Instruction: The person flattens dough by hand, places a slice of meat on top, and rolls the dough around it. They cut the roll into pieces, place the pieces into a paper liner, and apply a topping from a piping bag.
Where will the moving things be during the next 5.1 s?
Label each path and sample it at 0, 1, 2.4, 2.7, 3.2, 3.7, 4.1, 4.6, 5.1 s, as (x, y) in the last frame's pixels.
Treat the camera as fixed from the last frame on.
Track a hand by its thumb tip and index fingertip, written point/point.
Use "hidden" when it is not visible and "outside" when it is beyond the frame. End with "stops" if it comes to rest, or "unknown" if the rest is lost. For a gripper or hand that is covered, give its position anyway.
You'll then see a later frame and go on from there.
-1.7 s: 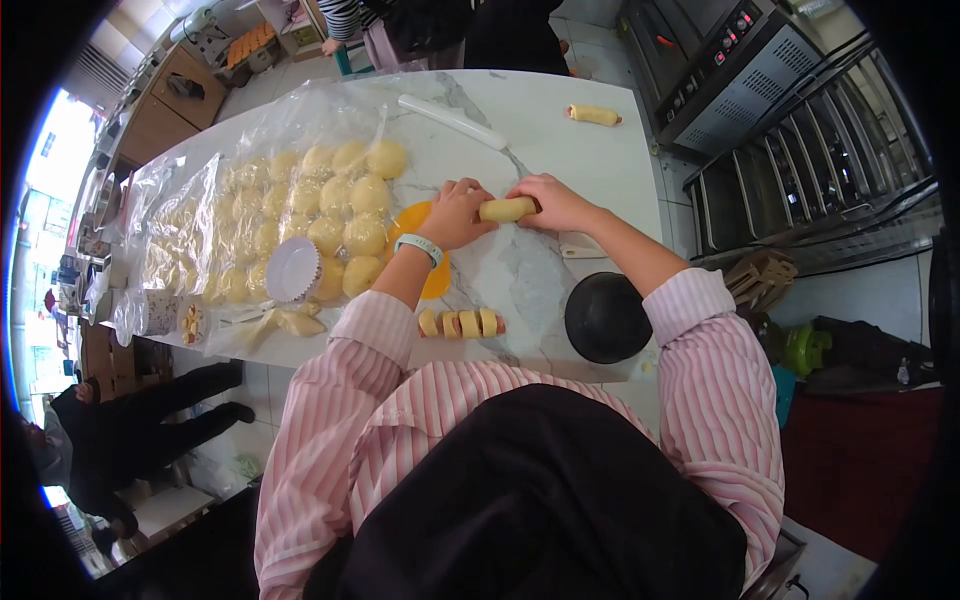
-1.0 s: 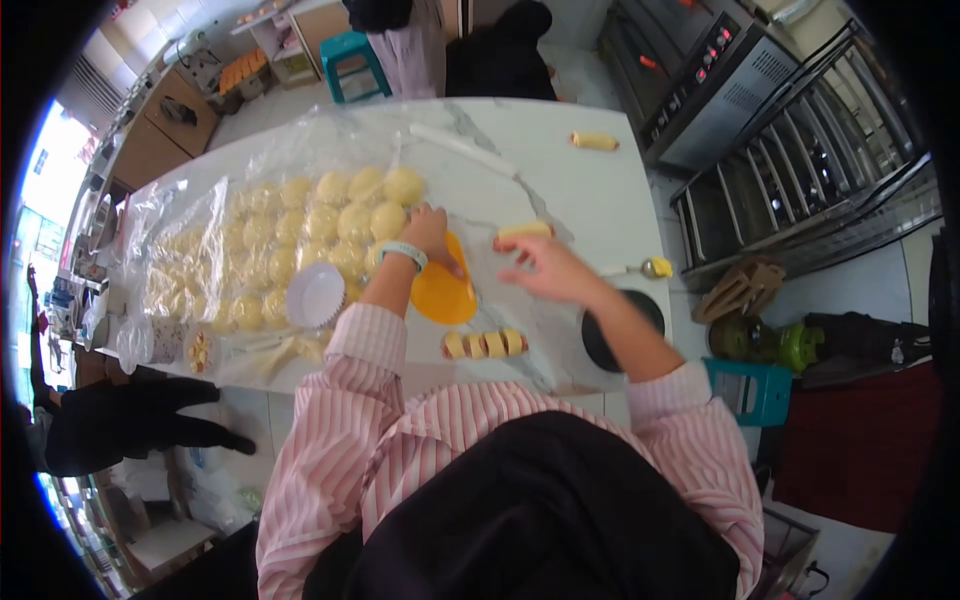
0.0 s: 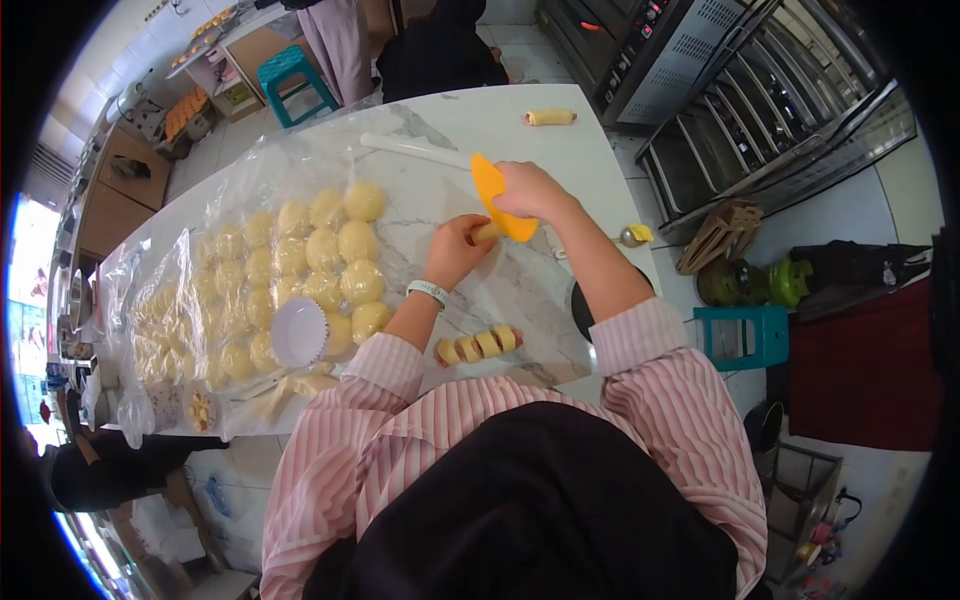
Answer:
orange dough scraper: (501, 199) (507, 195) (450, 209) (516, 206) (559, 213) stops
stack of white paper liners: (298, 331) (298, 331) (298, 331) (298, 331) (298, 331) (298, 331) (296, 333) (334, 325) (384, 310)
left hand: (496, 244)/(486, 220) (507, 237)/(498, 220) (475, 253)/(467, 233) (473, 256)/(462, 231) (476, 269)/(457, 234) (367, 365)/(355, 375) (263, 381)/(265, 375) (273, 347)/(304, 280) (329, 311)/(370, 266)
right hand: (503, 198)/(499, 181) (512, 202)/(500, 169) (471, 240)/(462, 207) (518, 222)/(530, 197) (564, 209)/(575, 179) (486, 308)/(496, 308) (321, 354)/(300, 343) (334, 389)/(314, 363) (377, 352)/(368, 340)

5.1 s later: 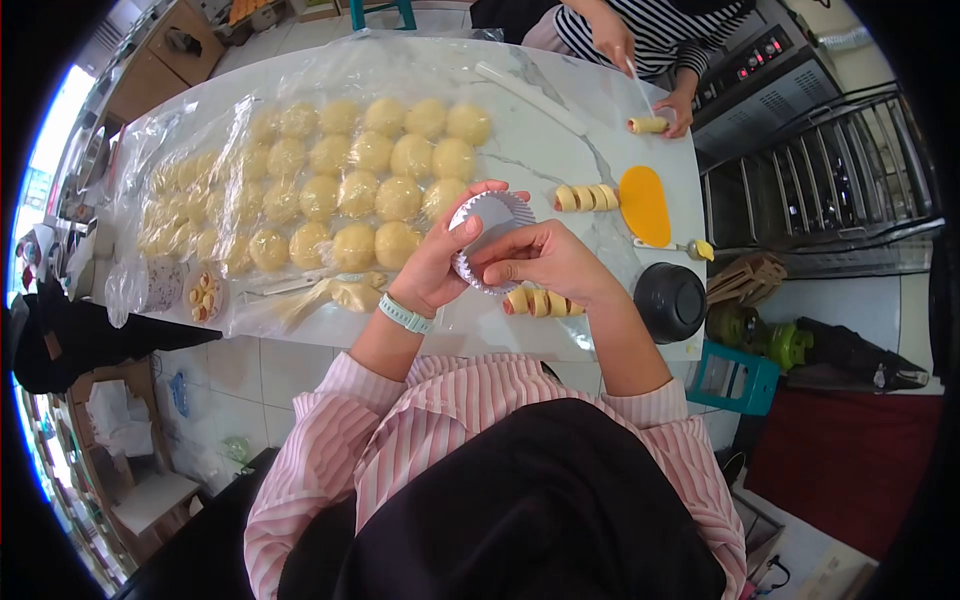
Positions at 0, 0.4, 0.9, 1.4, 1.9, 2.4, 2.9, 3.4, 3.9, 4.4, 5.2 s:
stack of white paper liners: (490, 235) (509, 236) (446, 160) (421, 177) stops
white paper liner: hidden hidden (558, 170) (432, 266) (476, 319) (469, 316) (483, 313) (479, 316) (491, 304) (492, 306) (499, 305)
cut piece of meat roll: (516, 301) (516, 301) (516, 301) (517, 300) (522, 277) (462, 306) (463, 306) (465, 305) (472, 311) (474, 315) (482, 310)
cut piece of meat roll: (537, 301) (537, 301) (537, 301) (537, 301) (537, 301) (537, 301) (539, 303) (491, 300) (495, 292) stops
cut piece of meat roll: (557, 303) (557, 303) (557, 303) (557, 303) (557, 303) (557, 303) (557, 303) (557, 303) (557, 303) (567, 295) (509, 320)
left hand: (469, 213)/(506, 184) (500, 213)/(530, 187) (460, 160)/(417, 119) (406, 228)/(404, 224) (446, 309)/(443, 299) (444, 316)/(443, 300) (463, 328)/(466, 288) (467, 323)/(464, 299) (476, 331)/(466, 302) (474, 332)/(476, 288) (483, 327)/(486, 296)
right hand: (487, 276)/(476, 261) (508, 272)/(497, 259) (587, 176)/(577, 168) (516, 308)/(516, 276) (531, 282)/(519, 263) (470, 326)/(466, 293) (544, 318)/(533, 296) (490, 317)/(483, 285) (542, 305)/(539, 266) (563, 308)/(570, 283) (553, 322)/(555, 301)

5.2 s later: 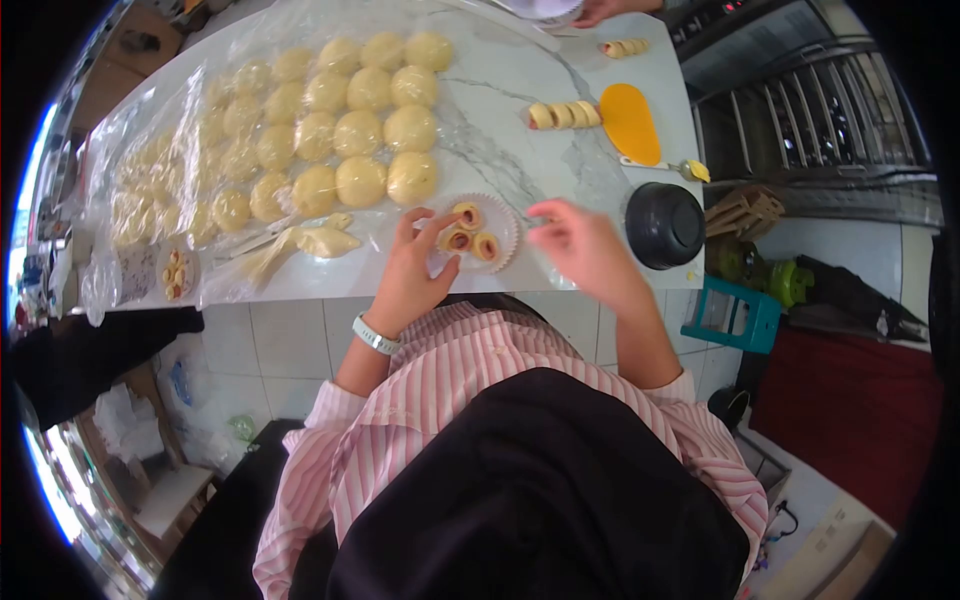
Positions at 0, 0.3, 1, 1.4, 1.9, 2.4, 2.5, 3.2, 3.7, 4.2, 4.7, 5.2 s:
stack of white paper liners: (540, 7) (540, 7) (540, 7) (540, 7) (540, 7) (438, 96) (443, 110) (424, 72) (327, 72) stops
white paper liner: (477, 234) (479, 233) (474, 234) (476, 235) (530, 197) stops
white paper liner: hidden hidden hidden hidden hidden hidden hidden (474, 55) (446, 104) (468, 117) (476, 122) (489, 124)
cut piece of meat roll: (458, 240) (460, 240) (460, 240) (459, 240) (513, 193) stops
cut piece of meat roll: (486, 246) (486, 246) (484, 245) (483, 248) (528, 212) stops
cut piece of meat roll: (559, 224) (558, 223) (496, 224) (497, 227) (554, 209) stops
cut piece of meat roll: (540, 115) (540, 115) (540, 115) (540, 115) (540, 115) (540, 115) (540, 115) (540, 115) (540, 115) (530, 75) (466, 117) (473, 125)
left hand: (458, 257)/(458, 221) (480, 253)/(478, 223) (482, 256)/(477, 221) (478, 254)/(467, 210) (514, 227)/(499, 189) (387, 91)/(417, 70) (397, 84)/(443, 56) (453, 69)/(433, 43) (408, 109)/(406, 89) (434, 122)/(436, 97) (449, 136)/(453, 104) (471, 136)/(472, 111)
right hand: (534, 243)/(535, 220) (560, 242)/(564, 212) (503, 242)/(495, 218) (501, 248)/(491, 219) (530, 92)/(535, 79) (427, 143)/(424, 119) (426, 184)/(411, 153) (525, 39)/(509, 49) (528, 76)/(536, 54) (532, 90)/(527, 65) (484, 120)/(479, 83) (570, 127)/(558, 95)

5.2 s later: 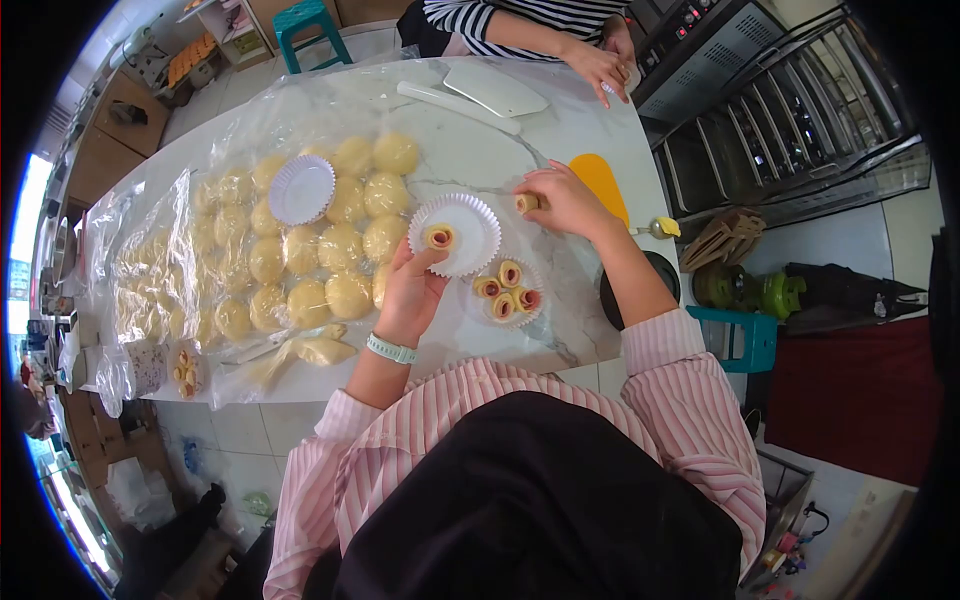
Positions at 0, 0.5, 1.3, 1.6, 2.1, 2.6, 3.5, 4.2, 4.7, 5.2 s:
white paper liner: (454, 234) (436, 220) (447, 225) (443, 225) (450, 230) (457, 234) (465, 225) (472, 212) (469, 210) (482, 211)
cut piece of meat roll: (439, 237) (423, 223) (428, 231) (425, 232) (432, 235) (445, 236) (448, 227) hidden hidden hidden
cut piece of meat roll: (526, 202) (454, 234) (453, 242) (449, 246) (455, 251) (466, 252) (470, 244) (472, 223) (488, 207) (505, 192)
cut piece of meat roll: (539, 202) (539, 202) (539, 202) (542, 202) (537, 195) (469, 209) (466, 209) hidden hidden hidden
cut piece of meat roll: (553, 197) (553, 197) (553, 197) (553, 197) (553, 197) (553, 197) (552, 194) (519, 180) (480, 209) (489, 210)
left hand: (438, 250)/(437, 221) (426, 239)/(422, 214) (439, 244)/(433, 218) (442, 245)/(432, 219) (446, 247)/(437, 223) (464, 250)/(453, 227) (459, 232)/(459, 216) (478, 230)/(477, 192) (471, 227)/(469, 191) (485, 230)/(472, 189)
right hand: (533, 216)/(519, 186) (452, 259)/(455, 227) (514, 188)/(508, 166) (547, 214)/(536, 194) (542, 207)/(528, 186) (480, 226)/(461, 193) (542, 207)/(551, 174) (510, 200)/(514, 174) (490, 221)/(484, 198) (506, 202)/(506, 189)

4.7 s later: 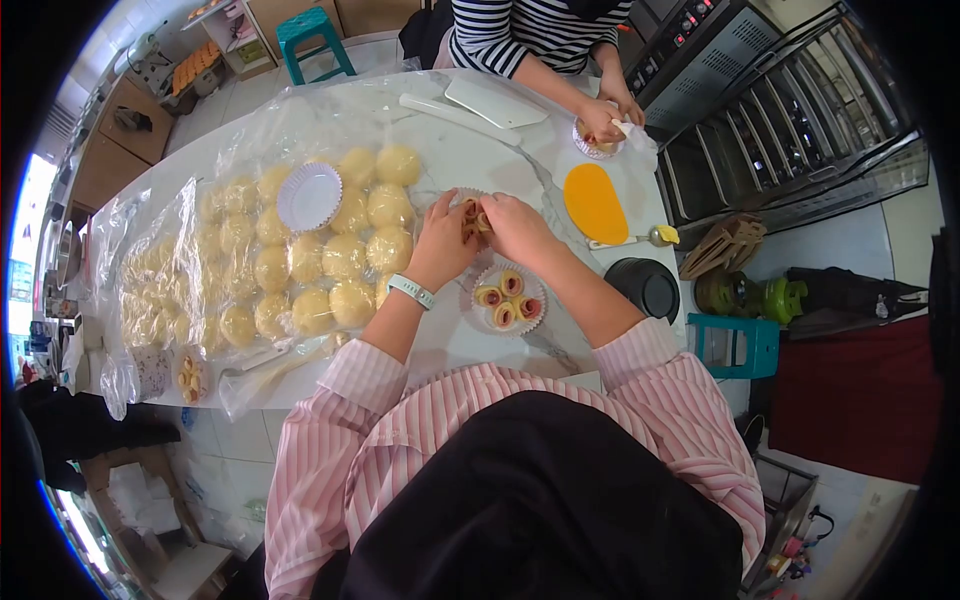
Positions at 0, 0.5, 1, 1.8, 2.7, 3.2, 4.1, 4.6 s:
white paper liner: (509, 301) (509, 301) (509, 301) (556, 225) stops
white paper liner: (471, 220) (483, 221) (515, 174) stops
paper liner of topped roll pieces: (190, 376) (190, 376) (190, 376) (190, 376) (190, 376) (181, 385) (490, 320) (472, 255)
cut piece of meat roll: (490, 217) (506, 202) (521, 188) (521, 188) hidden hidden hidden hidden
left hand: (473, 237)/(471, 202) (486, 240)/(474, 199) (491, 233)/(479, 210) (523, 258)/(513, 237) (170, 401)/(175, 396) (169, 397)/(173, 394) (434, 354)/(439, 333) (345, 393)/(336, 376)
right hand: (492, 230)/(485, 209) (507, 212)/(507, 199) (567, 193)/(565, 200) (574, 276)/(584, 246) (210, 384)/(210, 378) (186, 376)/(199, 378) (536, 322)/(499, 301) (502, 242)/(488, 236)

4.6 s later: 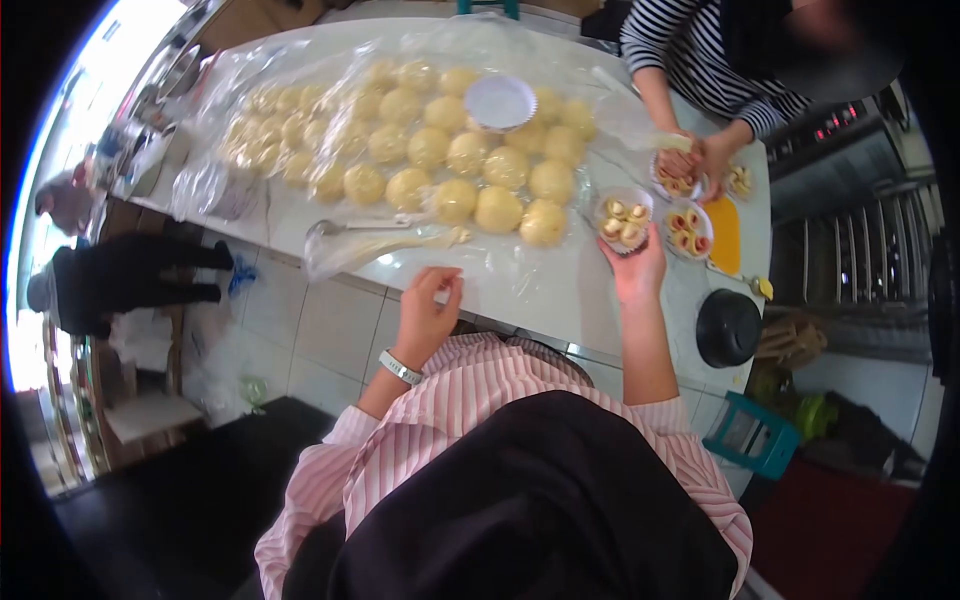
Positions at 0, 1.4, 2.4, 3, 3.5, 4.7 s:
piping bag of pale topping: (382, 247) (629, 199) (713, 297) (712, 291) (711, 292) (448, 233)
left hand: (457, 286)/(455, 266) (636, 65)/(637, 126) (738, 360)/(762, 360) (757, 349)/(755, 345) (752, 350)/(767, 347) (342, 161)/(354, 192)
right hand: (653, 221)/(638, 213) (660, 272)/(641, 293) (698, 240)/(699, 235) (695, 239)/(697, 235) (695, 239)/(695, 235) (653, 306)/(660, 289)

